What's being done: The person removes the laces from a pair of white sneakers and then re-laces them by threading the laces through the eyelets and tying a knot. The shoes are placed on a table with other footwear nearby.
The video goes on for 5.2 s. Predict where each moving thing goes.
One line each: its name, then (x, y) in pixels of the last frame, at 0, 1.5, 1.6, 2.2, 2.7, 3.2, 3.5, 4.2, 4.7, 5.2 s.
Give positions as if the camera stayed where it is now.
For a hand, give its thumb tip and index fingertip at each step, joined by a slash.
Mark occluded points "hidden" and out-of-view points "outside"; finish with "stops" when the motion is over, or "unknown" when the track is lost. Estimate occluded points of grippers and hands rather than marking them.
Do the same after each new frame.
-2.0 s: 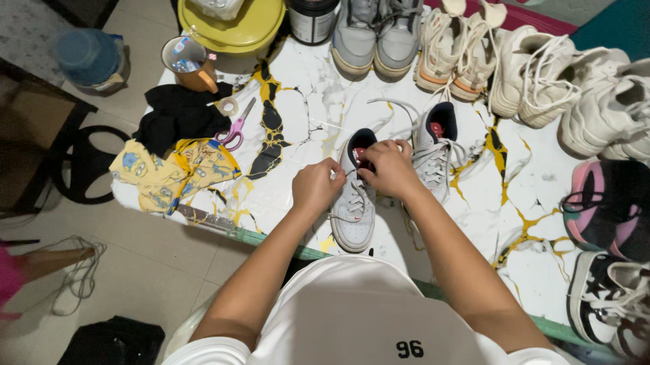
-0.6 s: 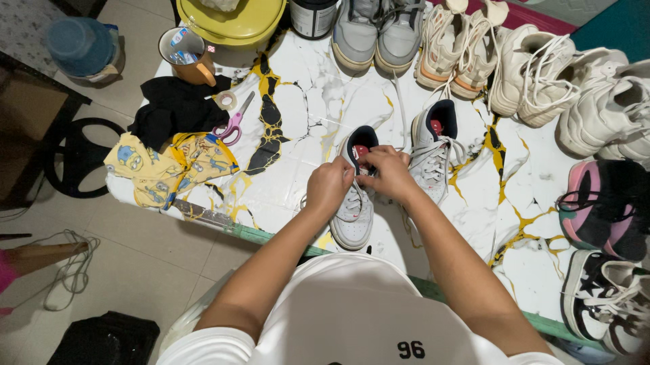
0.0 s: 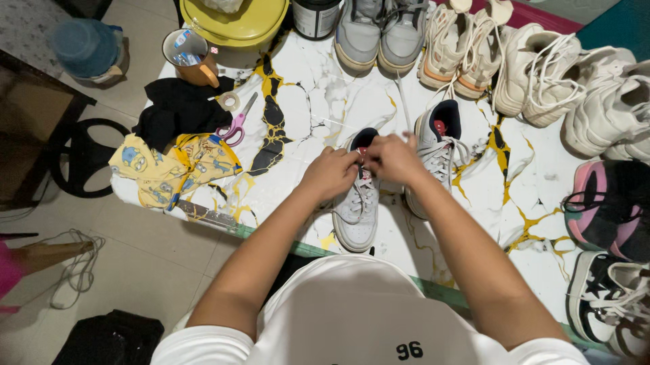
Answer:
white shoelace: (360, 177) (360, 181) (359, 182) (365, 185) (367, 185) (380, 186) (379, 187) (381, 181) (394, 179) (374, 187)
left hand: (353, 168)/(355, 161) (359, 178)/(352, 168) (356, 183)/(349, 174) (362, 189)/(362, 172) (361, 195)/(358, 187) (376, 197)/(373, 195) (369, 203)/(367, 200) (358, 203)/(365, 192) (348, 195)/(363, 185) (357, 190)/(359, 183)
right hand: (373, 163)/(372, 159) (363, 191)/(364, 175) (364, 186)/(366, 177) (366, 194)/(369, 178) (364, 203)/(368, 171) (374, 207)/(379, 178) (373, 206)/(375, 179) (422, 152)/(421, 154) (474, 145)/(472, 131) (391, 186)/(392, 182)

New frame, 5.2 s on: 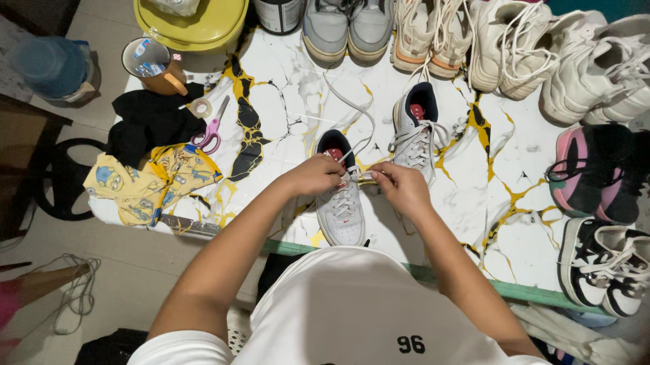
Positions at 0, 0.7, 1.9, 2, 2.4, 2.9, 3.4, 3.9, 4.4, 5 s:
white shoelace: (357, 177) (343, 173) (344, 178) (343, 178) (344, 177) (345, 179) (345, 179) (343, 179) (337, 181) (337, 180)
left hand: (341, 182)/(343, 175) (343, 193)/(339, 184) (330, 188)/(341, 176) (330, 188)/(341, 176) (327, 186)/(341, 176) (331, 184)/(343, 177) (336, 186)/(342, 177) (337, 187)/(342, 176) (334, 185)/(337, 176) (331, 190)/(323, 176)
right hand: (374, 175)/(375, 171) (345, 169)/(346, 166) (354, 177)/(356, 173) (354, 177)/(355, 174) (355, 181)/(355, 178) (351, 181)/(357, 179) (351, 180)/(355, 177) (354, 180)/(355, 179) (342, 186)/(346, 181) (342, 180)/(346, 181)

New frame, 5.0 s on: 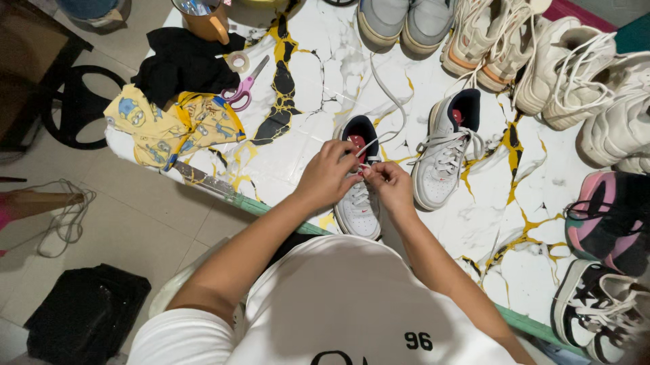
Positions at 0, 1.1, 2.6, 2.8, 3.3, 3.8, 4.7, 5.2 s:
white sneaker with navy lining: (357, 180) (362, 175) (367, 176) (367, 174) (377, 184) stops
white shoelace: (363, 170) (370, 161) (382, 157) (389, 153) (348, 165) (377, 175) stops
left hand: (357, 179)/(352, 164) (364, 151)/(355, 135) (375, 156)/(375, 137) (384, 161)/(383, 147) (296, 139)/(297, 127) (376, 180)/(376, 170) stops
right hand: (366, 172)/(369, 173) (400, 167)/(392, 148) (392, 170)/(398, 155) (388, 170)/(396, 159) (393, 175)/(396, 166) (384, 185)/(390, 178) (388, 180)/(392, 175) (381, 183)/(388, 180)

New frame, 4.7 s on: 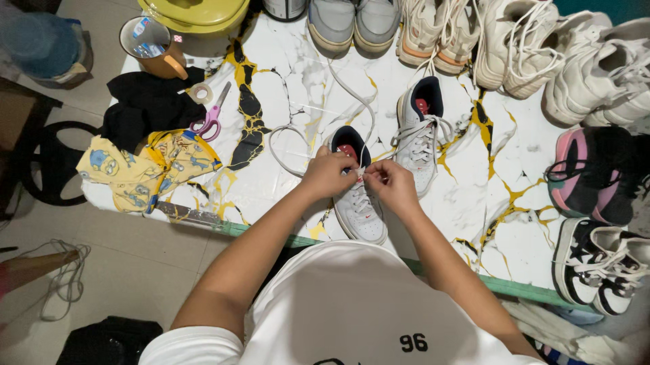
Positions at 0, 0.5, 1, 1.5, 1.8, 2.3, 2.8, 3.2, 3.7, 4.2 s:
left hand: (355, 177)/(354, 170) (352, 175)/(352, 169) (355, 176)/(353, 170) (352, 175)/(351, 160) (351, 177)/(347, 167) (347, 175)/(344, 173) (348, 176)/(346, 173) (351, 179)/(351, 171) (354, 177)/(349, 170) (353, 149)/(354, 157)
right hand: (367, 176)/(370, 171) (360, 181)/(367, 176) (371, 174)/(372, 167) (364, 180)/(368, 175) (386, 161)/(388, 159) (358, 184)/(364, 172) (359, 177)/(363, 172) (366, 177)/(370, 173) (368, 176)/(371, 174) (361, 175)/(363, 157)

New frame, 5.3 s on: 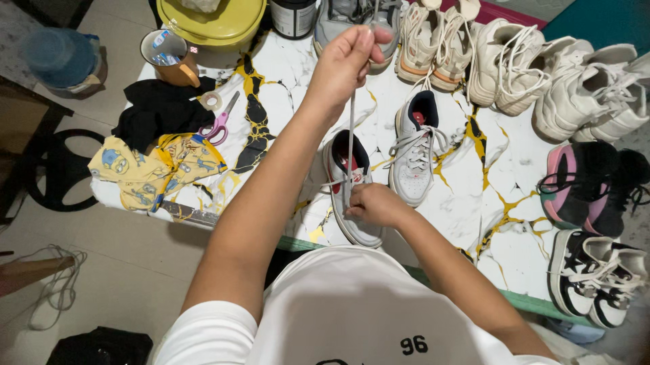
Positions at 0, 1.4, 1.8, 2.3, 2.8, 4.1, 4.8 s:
white shoelace: (351, 152) (350, 182) (355, 181) (349, 181) (359, 178) (361, 181) (356, 182)
left hand: (371, 33)/(389, 42) (344, 174)/(345, 174) (352, 180)/(349, 174) (349, 185)/(342, 174) (353, 174)/(352, 165) (354, 180)/(352, 176) (342, 183)/(341, 180)
right hand: (349, 214)/(354, 209) (362, 184)/(366, 180) (358, 186)/(365, 183) (354, 186)/(357, 178) (368, 176)/(370, 179) (372, 171)/(362, 177) (363, 181)/(362, 184)

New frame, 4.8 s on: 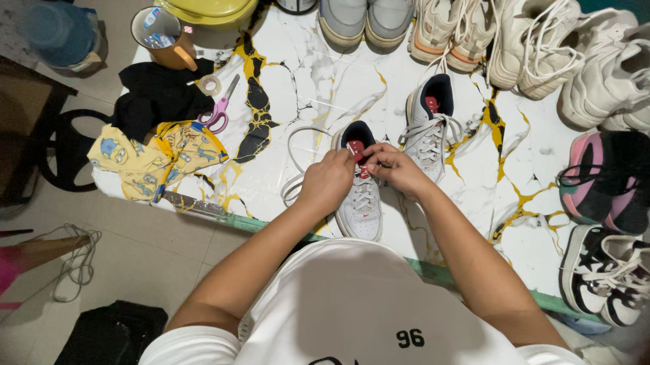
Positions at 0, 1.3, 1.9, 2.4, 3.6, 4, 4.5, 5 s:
white sneaker with navy lining: (357, 182) (356, 183) (335, 173) (329, 171) (330, 149) (331, 152) (338, 149) (340, 142)
white shoelace: (362, 171) (362, 171) (340, 167) (337, 167) (329, 162) (326, 156) (335, 149) (338, 148)
left hand: (347, 173)/(346, 170) (354, 175)/(353, 173) (329, 157)/(325, 157) (341, 163)/(338, 162) (311, 136)/(322, 143) (320, 143)/(327, 149) (328, 143)/(325, 129) (333, 133)/(328, 123)
right hand: (369, 170)/(368, 173) (366, 163)/(361, 167) (353, 149)/(353, 146) (354, 163)/(349, 164) (345, 136)/(344, 136) (333, 150)/(337, 143) (341, 139)/(340, 138) (350, 133)/(344, 131)

